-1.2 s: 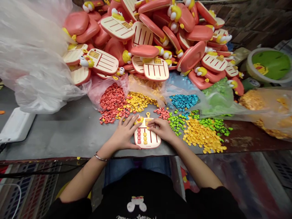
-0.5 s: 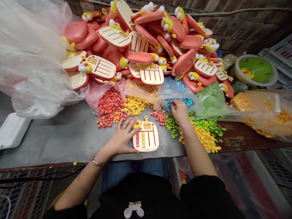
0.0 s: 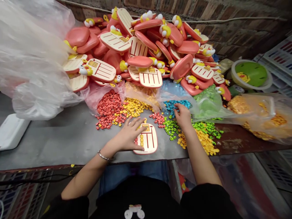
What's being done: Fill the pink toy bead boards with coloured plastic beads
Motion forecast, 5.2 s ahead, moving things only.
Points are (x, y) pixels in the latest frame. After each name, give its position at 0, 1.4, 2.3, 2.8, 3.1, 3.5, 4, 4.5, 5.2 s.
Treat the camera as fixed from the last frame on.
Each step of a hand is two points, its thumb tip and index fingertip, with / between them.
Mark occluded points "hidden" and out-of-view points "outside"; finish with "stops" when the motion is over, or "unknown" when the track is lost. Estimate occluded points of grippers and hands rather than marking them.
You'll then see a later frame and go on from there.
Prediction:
right hand: (175, 109)/(172, 106) (168, 113)/(166, 113) (150, 133)/(148, 131) (144, 140)/(142, 137) (153, 126)/(151, 126) (151, 131)/(148, 128) (167, 117)/(164, 116) (167, 115)/(163, 115) (149, 132)/(148, 132)

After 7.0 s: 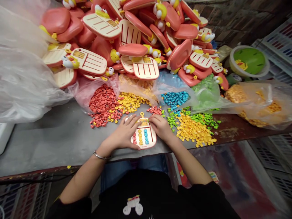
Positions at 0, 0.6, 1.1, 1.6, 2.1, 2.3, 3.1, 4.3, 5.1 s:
right hand: (150, 121)/(148, 123) (155, 124)/(155, 126) (152, 119)/(150, 119) (152, 125)/(154, 127) (163, 115)/(158, 115) (153, 118)/(150, 118) (161, 113)/(160, 114) (158, 120)/(156, 120) (147, 126)/(146, 122)

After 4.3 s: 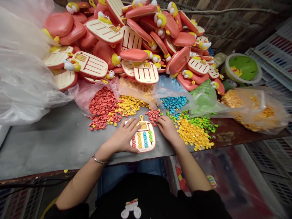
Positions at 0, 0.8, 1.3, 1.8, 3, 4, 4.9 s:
right hand: (158, 123)/(155, 124) (147, 130)/(145, 126) (178, 125)/(176, 126) (164, 141)/(160, 141) (149, 124)/(147, 121) (148, 124)/(150, 125) (150, 127)/(149, 124)

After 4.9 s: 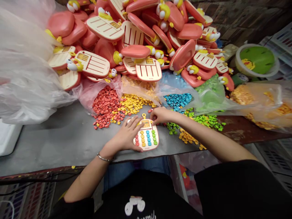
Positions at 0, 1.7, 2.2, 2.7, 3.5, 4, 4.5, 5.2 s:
pink and cream toy bead board: (146, 135) (161, 149) hidden hidden hidden hidden hidden hidden
pink and cream toy bead board: (149, 70) (149, 70) (149, 70) (149, 70) (159, 104) (145, 140) (144, 139) (142, 131)
left hand: (143, 152)/(145, 124) (132, 149)/(133, 133) (127, 134)/(128, 131) (127, 134)/(128, 132) (127, 135)/(128, 130) (134, 139)/(129, 126) (142, 157)/(136, 131) (140, 147)/(134, 119)
right hand: (152, 125)/(152, 123) (181, 150)/(169, 140) unknown

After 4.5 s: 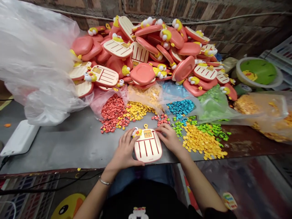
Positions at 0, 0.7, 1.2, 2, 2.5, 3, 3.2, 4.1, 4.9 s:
pink and cream toy bead board: (147, 145) (145, 137) (147, 135) (149, 133) (149, 135) stops
red plastic bead: hidden (148, 129) (146, 132) (140, 137) stops
left hand: (145, 164)/(140, 137) (143, 153)/(138, 125) (145, 149)/(141, 122) (144, 148)/(142, 124) (145, 148)/(142, 125) (145, 148)/(141, 122) stops
right hand: (157, 132)/(155, 132) (152, 131)/(149, 131) (141, 129)/(138, 130) (152, 118)/(150, 119) (156, 122)/(153, 123) (155, 128)/(155, 131) (154, 127)/(153, 130) (147, 128)/(147, 124) (155, 130)/(150, 129)

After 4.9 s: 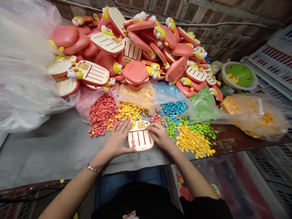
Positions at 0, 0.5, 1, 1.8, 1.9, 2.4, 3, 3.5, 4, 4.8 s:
left hand: (137, 150)/(134, 123) (136, 151)/(132, 123) (136, 151)/(133, 124) (119, 188)/(122, 157) unknown
right hand: (148, 132)/(143, 131) (154, 124)/(150, 125) (147, 130)/(146, 131) (152, 123)/(149, 123) (153, 123)/(150, 122) (156, 122)/(151, 122) (147, 125)/(146, 126) (148, 130)/(147, 130) (142, 130)/(143, 130) (138, 132)/(138, 131)

